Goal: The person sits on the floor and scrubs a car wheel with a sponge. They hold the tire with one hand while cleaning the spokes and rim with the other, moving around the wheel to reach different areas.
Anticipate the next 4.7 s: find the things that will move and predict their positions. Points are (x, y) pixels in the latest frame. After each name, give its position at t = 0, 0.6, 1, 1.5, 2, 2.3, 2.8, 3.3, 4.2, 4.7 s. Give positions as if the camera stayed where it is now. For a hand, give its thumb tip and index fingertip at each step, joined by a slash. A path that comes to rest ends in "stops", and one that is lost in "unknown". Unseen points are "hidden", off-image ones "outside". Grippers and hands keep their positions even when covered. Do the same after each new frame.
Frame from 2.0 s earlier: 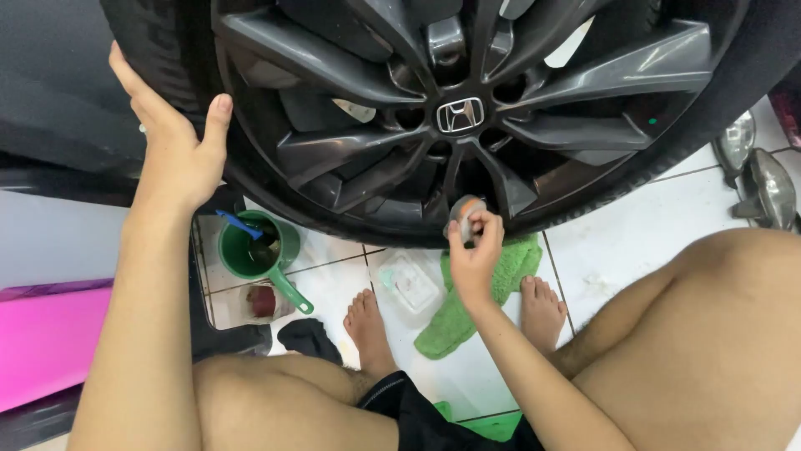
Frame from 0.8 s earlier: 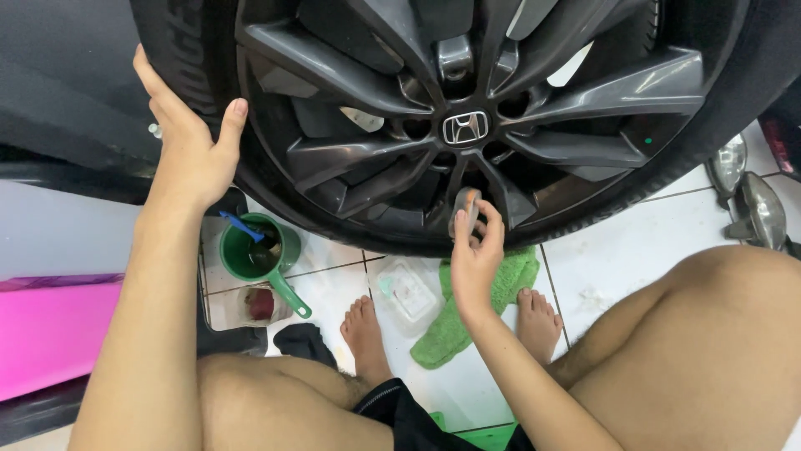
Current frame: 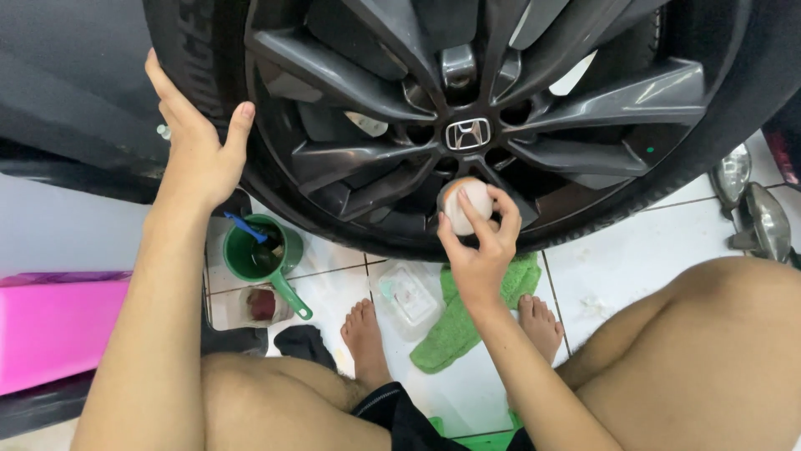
round white and orange sponge pad: (466, 205) (447, 224) (440, 230) (430, 247) (404, 232) (402, 237) (384, 237) (404, 198) (424, 191) (454, 173)
right hand: (448, 214)/(459, 197) (432, 231)/(436, 217) (429, 237)/(428, 224) (419, 259)/(418, 243) (393, 247)/(396, 227) (392, 254)/(398, 236) (377, 251)/(379, 241) (394, 208)/(391, 196) (413, 201)/(403, 187) (433, 184)/(439, 163)

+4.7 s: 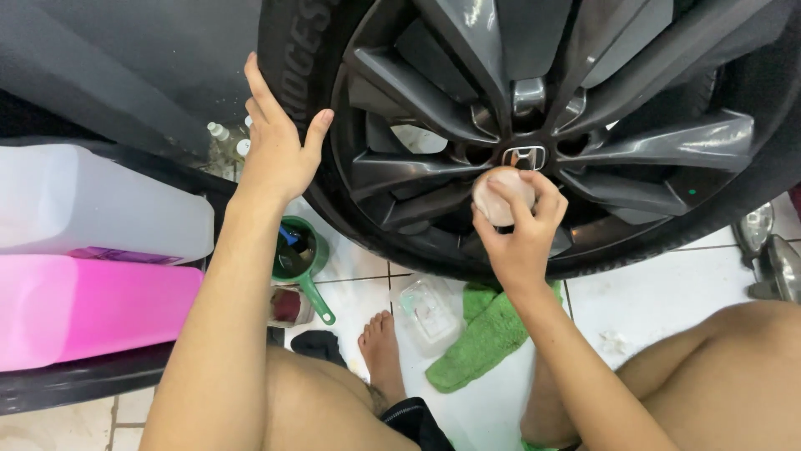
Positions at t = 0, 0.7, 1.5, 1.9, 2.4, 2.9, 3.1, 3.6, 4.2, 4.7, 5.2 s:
round white and orange sponge pad: (503, 197) (506, 197) (545, 189) (561, 193) (671, 172) (630, 198) (662, 197) (666, 188) (729, 154) (652, 150) (607, 159)
left hand: (324, 111)/(251, 56) (325, 111)/(252, 56) (322, 110)/(248, 54) (320, 111)/(248, 57) (317, 116)/(244, 59) (315, 121)/(244, 62) (313, 119)/(242, 62) (313, 119)/(245, 60) (310, 119)/(239, 64) (317, 121)/(243, 63) (320, 117)/(250, 59)
right hand: (480, 205)/(492, 185) (504, 219)/(493, 197) (528, 204)/(535, 187) (539, 204)/(549, 184) (638, 166)/(683, 153) (594, 200)/(639, 187) (632, 191)/(675, 184) (633, 183)/(676, 173) (689, 152)/(722, 134) (619, 159)/(634, 139) (583, 167)/(596, 147)

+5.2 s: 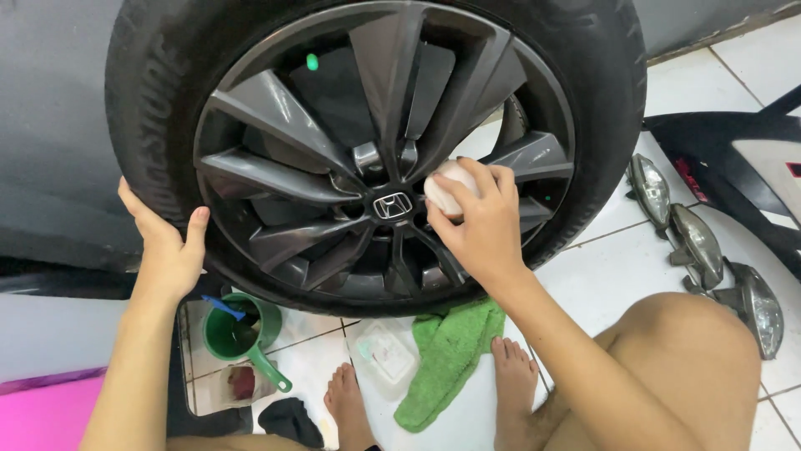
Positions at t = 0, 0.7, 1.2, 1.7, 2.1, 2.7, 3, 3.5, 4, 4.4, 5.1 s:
round white and orange sponge pad: (449, 189) (445, 224) (473, 225) (514, 213) (505, 209) (501, 238) (487, 239) (496, 240) (504, 244) (525, 230) (454, 224)
right hand: (433, 199)/(436, 182) (423, 234)/(436, 216) (451, 239)/(466, 216) (492, 223)/(508, 204) (482, 215)/(499, 203) (483, 244)/(507, 233) (468, 244)/(493, 232) (493, 237)/(499, 246) (513, 232)/(513, 242) (526, 223)/(533, 233) (434, 234)/(455, 211)

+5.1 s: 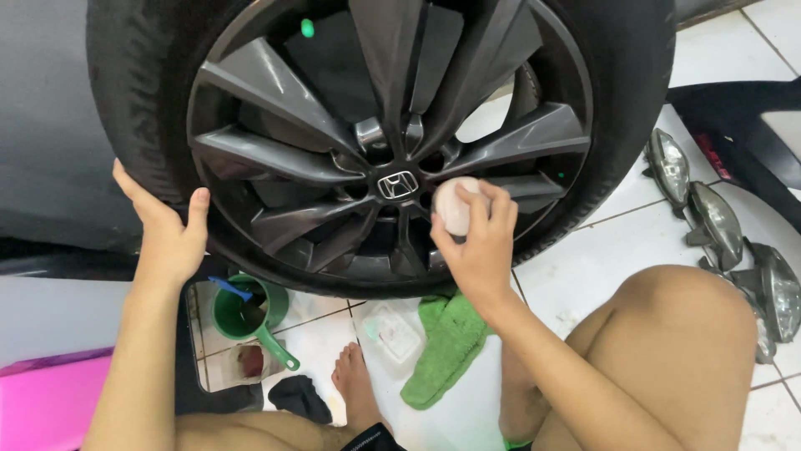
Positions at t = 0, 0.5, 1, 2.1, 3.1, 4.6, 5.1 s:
round white and orange sponge pad: (459, 205) (439, 183) (468, 167) (438, 160) (465, 119) (409, 170) (402, 161)
right hand: (438, 217)/(460, 192) (432, 197)/(434, 171) (449, 180)/(463, 156) (431, 181)/(422, 157) (445, 134)/(448, 106) (393, 183)/(398, 162) (380, 175)/(393, 153)

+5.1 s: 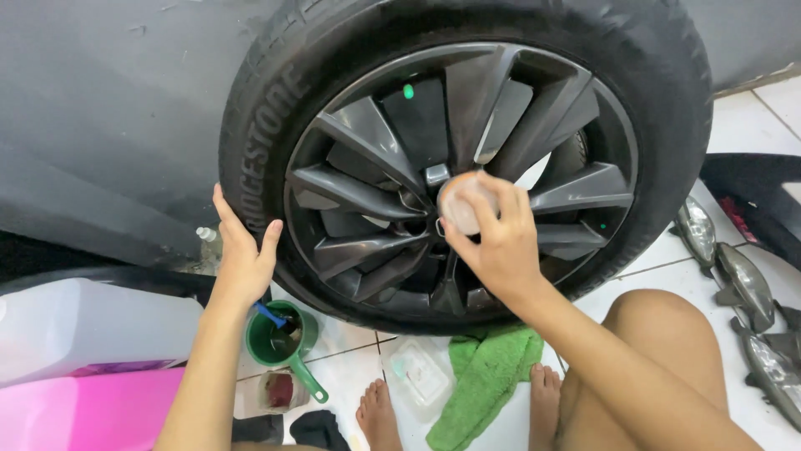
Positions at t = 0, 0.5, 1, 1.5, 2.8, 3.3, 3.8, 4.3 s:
round white and orange sponge pad: (468, 203) (489, 153) (472, 181) (492, 127) (482, 173) (466, 196) (435, 199) (422, 192)
right hand: (446, 214)/(461, 196) (467, 163)/(490, 144) (450, 197)/(475, 174) (468, 144)/(490, 124) (463, 184)/(490, 169) (455, 207)/(460, 196) (421, 210)/(428, 194) (415, 216)/(423, 178)

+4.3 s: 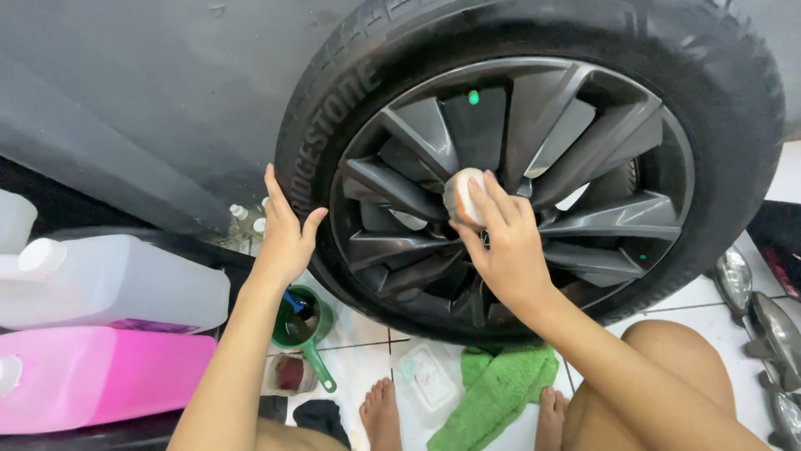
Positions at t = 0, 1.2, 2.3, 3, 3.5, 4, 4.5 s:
round white and orange sponge pad: (468, 198) (460, 168) (422, 143) (445, 181) (458, 186) (463, 203) (423, 175)
right hand: (457, 220)/(472, 184) (453, 191)/(459, 155) (418, 166)/(406, 138) (446, 199)/(432, 172) (458, 209)/(450, 182) (464, 224)/(456, 198) (425, 183)/(407, 172)

